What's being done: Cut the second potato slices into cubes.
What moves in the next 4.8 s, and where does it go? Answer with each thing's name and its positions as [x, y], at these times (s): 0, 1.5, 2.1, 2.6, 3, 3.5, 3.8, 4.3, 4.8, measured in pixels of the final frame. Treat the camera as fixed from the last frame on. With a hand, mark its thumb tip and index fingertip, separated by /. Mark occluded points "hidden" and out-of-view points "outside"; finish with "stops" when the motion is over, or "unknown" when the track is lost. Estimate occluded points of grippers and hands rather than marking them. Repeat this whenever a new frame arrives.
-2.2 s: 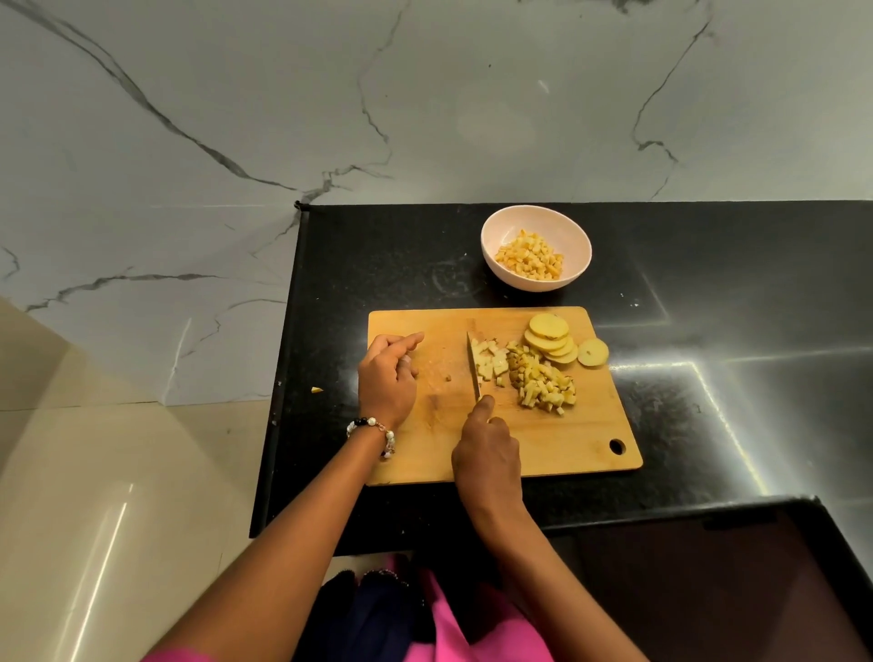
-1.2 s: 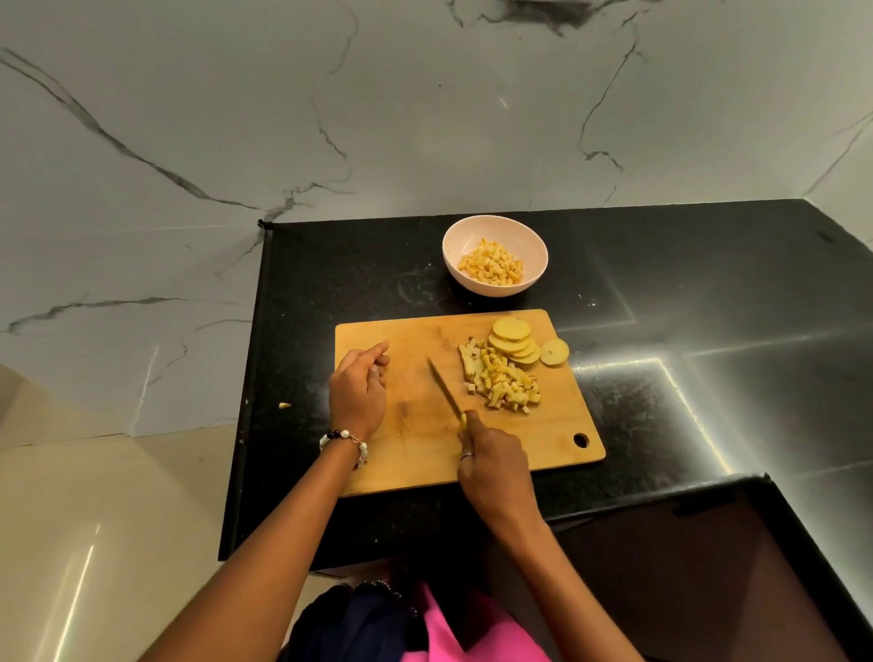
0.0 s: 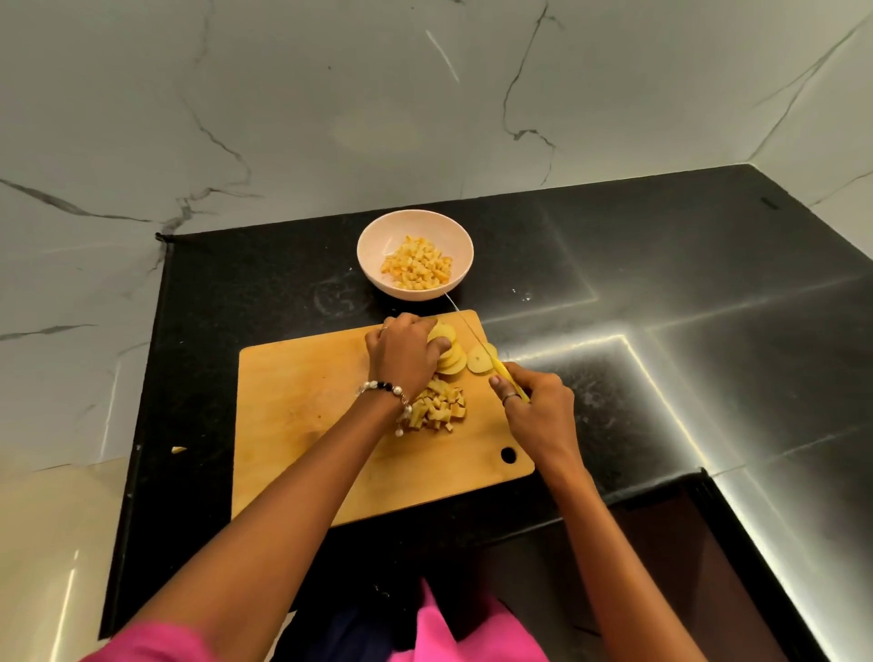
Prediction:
yellow-handled knife: [488, 351] [474, 363] [358, 416] [351, 417] [344, 414] [346, 424] [336, 418] [346, 445] [334, 415]
round potato slices: [441, 336] [410, 332] [326, 404] stops
left hand: [443, 333]/[433, 314] [408, 323]/[399, 319] [324, 408]/[307, 368] [336, 411]/[326, 370] [331, 417]/[324, 389] [331, 420]/[320, 383] [332, 418]/[321, 381] [331, 420]/[318, 384] [324, 423]/[316, 381]
right hand: [493, 374]/[498, 360] [484, 388]/[475, 397] [379, 489]/[385, 439] [367, 509]/[371, 447] [369, 511]/[366, 449] [360, 497]/[370, 448] [355, 477]/[360, 418] [368, 562]/[369, 490] [358, 514]/[361, 449]

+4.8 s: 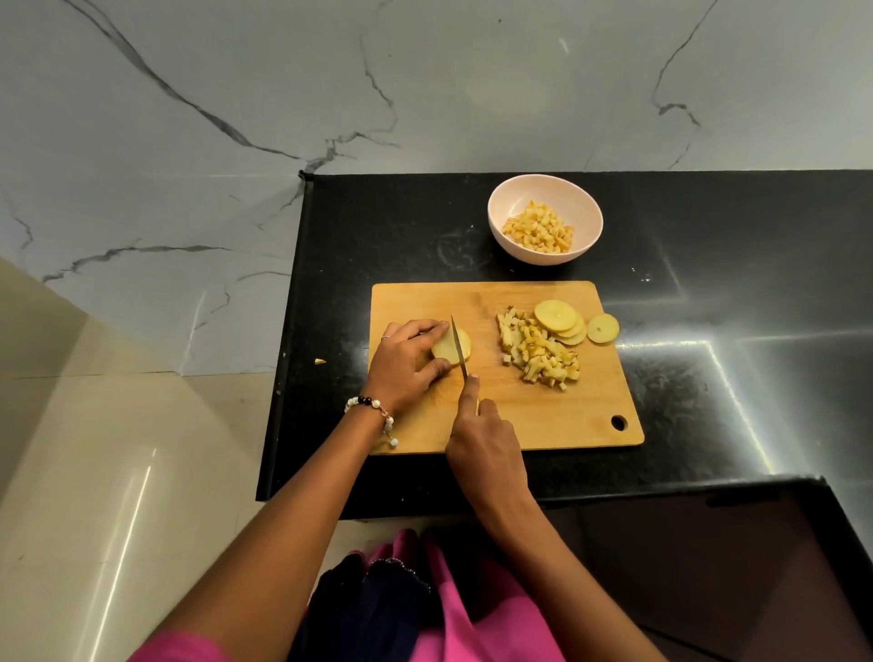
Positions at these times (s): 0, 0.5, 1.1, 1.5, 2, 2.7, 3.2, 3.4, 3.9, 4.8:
yellow-handled knife: [461, 355] [466, 388] [456, 353] [453, 358] [460, 363] [442, 348] [453, 379] [483, 359] [505, 366] [501, 356]
left hand: [447, 361]/[443, 323] [450, 361]/[441, 318] [446, 362]/[436, 308] [445, 360]/[435, 313] [444, 364]/[432, 304] [435, 355]/[420, 295] [435, 353]/[416, 296] [442, 352]/[418, 297] [472, 367]/[437, 295] [462, 357]/[471, 308]
right hand: [475, 445]/[482, 389] [478, 497]/[487, 427] [466, 405]/[476, 353] [455, 459]/[464, 400] [466, 414]/[478, 356] [452, 447]/[458, 388] [457, 441]/[473, 377] [482, 417]/[499, 366] [508, 407]/[523, 367] [513, 432]/[517, 379]

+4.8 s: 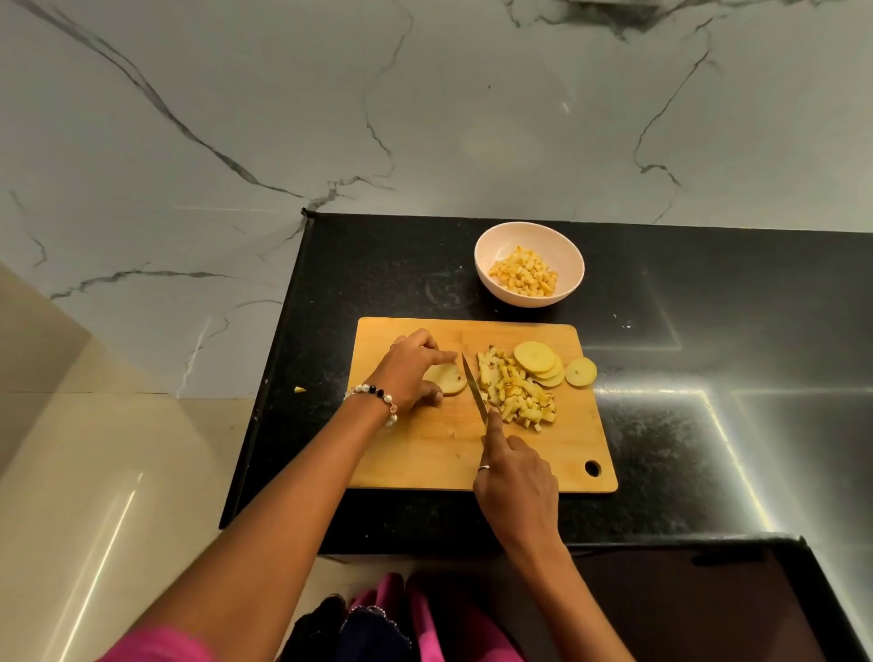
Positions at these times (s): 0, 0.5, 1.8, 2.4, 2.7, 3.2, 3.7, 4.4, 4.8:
yellow-handled knife: [476, 393] [476, 396] [457, 382] [456, 391] [448, 378] [466, 387] [445, 388] [455, 391] [442, 383]
left hand: [440, 392]/[452, 345] [455, 399]/[426, 345] [448, 388]/[439, 350] [442, 390]/[432, 350] [443, 389]/[435, 352] [444, 390]/[434, 351] [439, 389]/[433, 351] [440, 390]/[433, 352] [430, 387]/[424, 339]
right hand: [484, 472]/[491, 417] [483, 499]/[493, 436] [467, 480]/[474, 422] [466, 440]/[475, 389] [462, 428]/[465, 379] [473, 443]/[484, 390] [457, 436]/[465, 386] [461, 499]/[471, 438] [449, 435]/[460, 384]

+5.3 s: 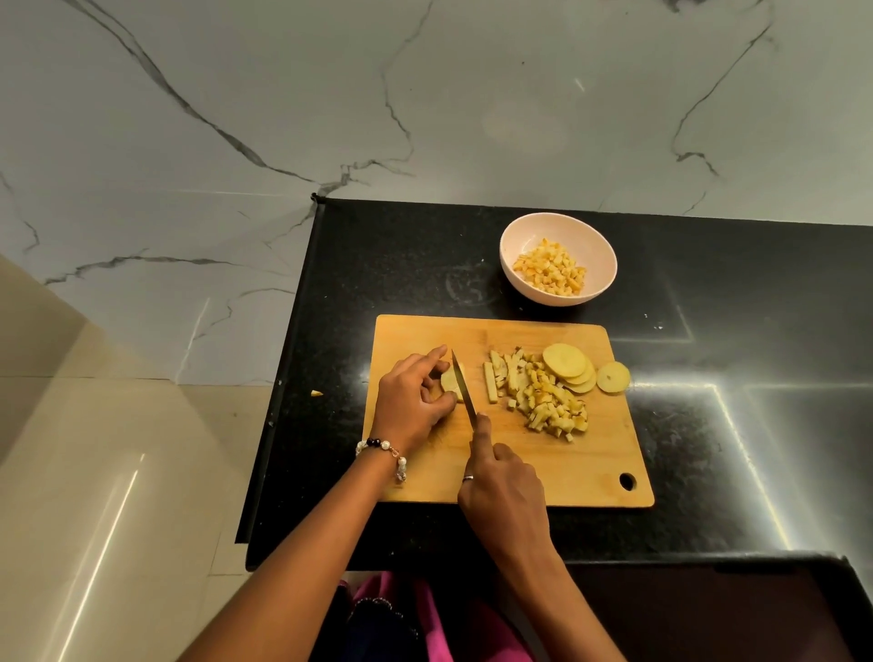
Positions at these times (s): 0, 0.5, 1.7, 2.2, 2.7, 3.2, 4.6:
yellow-handled knife: [467, 393] [465, 389] [467, 397] [466, 397] [455, 384] [472, 395] [455, 413]
right hand: [477, 474]/[480, 424] [472, 488]/[483, 430] [471, 490]/[488, 431] [474, 447]/[485, 400] [467, 476]/[473, 422] [482, 466]/[494, 411] [466, 539]/[476, 464]

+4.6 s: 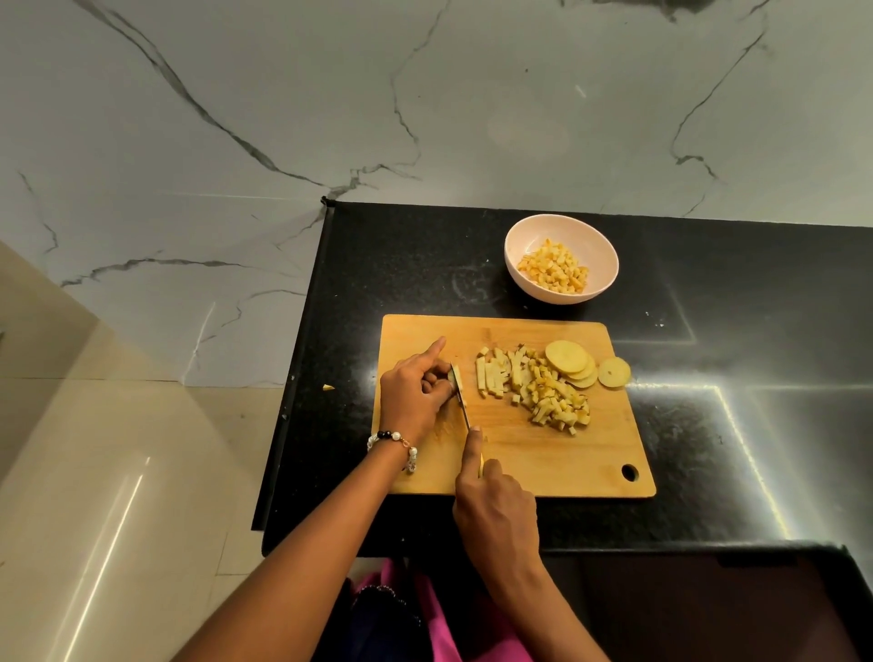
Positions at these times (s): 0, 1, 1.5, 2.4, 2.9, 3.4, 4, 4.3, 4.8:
yellow-handled knife: [462, 405] [477, 392] [501, 398] [638, 379] [656, 372] [625, 382] [611, 377] [534, 387] [478, 398]
round potato slices: [456, 378] [490, 374] [507, 374] hidden hidden hidden hidden hidden hidden
round potato slices: [566, 355] [566, 355] [566, 355] [566, 355] [582, 355] [578, 352] [532, 337] [454, 378] [452, 379]
left hand: [451, 382]/[441, 336] [416, 362]/[427, 342] [428, 365]/[440, 347] [564, 351]/[564, 329] [595, 367]/[587, 317] [595, 364]/[577, 326] [547, 345]/[535, 305] [471, 387]/[451, 338] [461, 389]/[447, 335]
right hand: [474, 527]/[482, 455] [490, 447]/[501, 394] [515, 462]/[521, 411] [639, 403]/[646, 374] [667, 398]/[670, 377] [635, 404]/[634, 383] [619, 404]/[615, 389] [541, 417]/[549, 391] [488, 441]/[498, 420]

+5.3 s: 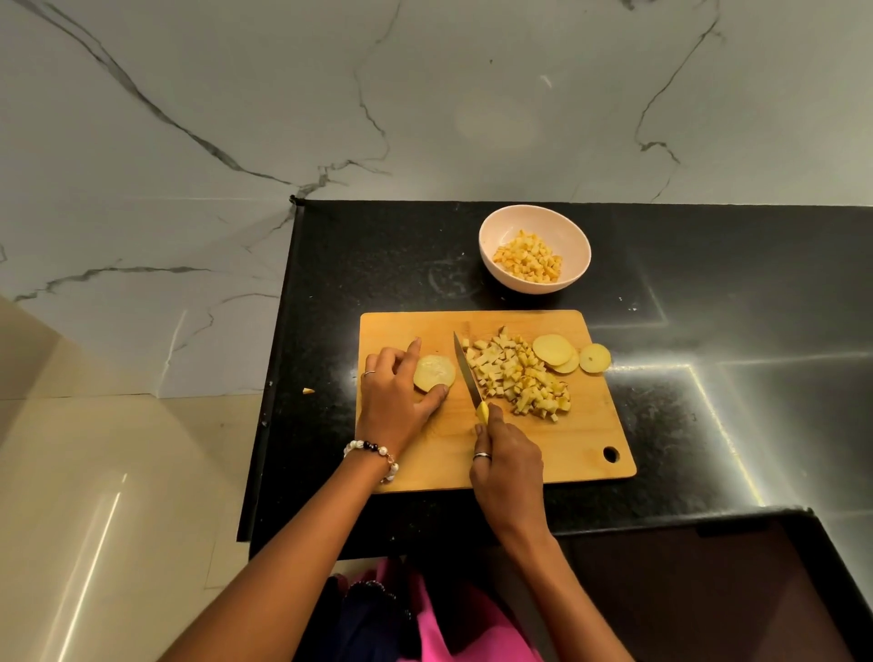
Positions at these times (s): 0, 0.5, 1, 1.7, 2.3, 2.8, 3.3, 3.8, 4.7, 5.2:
yellow-handled knife: [472, 385] [474, 402] [459, 417] [454, 380] [442, 374] [453, 388] [443, 375] [437, 371] [439, 379] [434, 373]
round potato slices: [434, 373] [416, 354] [415, 354] [426, 368] stops
left hand: [445, 383]/[413, 343] [422, 335]/[385, 354] [397, 353]/[400, 330] [437, 384]/[411, 321] [437, 384]/[404, 317] [438, 381]/[402, 315] [436, 381]/[402, 316] [435, 382]/[403, 317] stops
right hand: [478, 426]/[489, 402] [486, 442]/[495, 412] [479, 469]/[483, 438] [464, 418]/[474, 388] [458, 434]/[459, 415] [467, 458]/[473, 424] [461, 424]/[465, 382] [459, 428]/[460, 390] [458, 428]/[459, 385] [458, 437]/[457, 396]

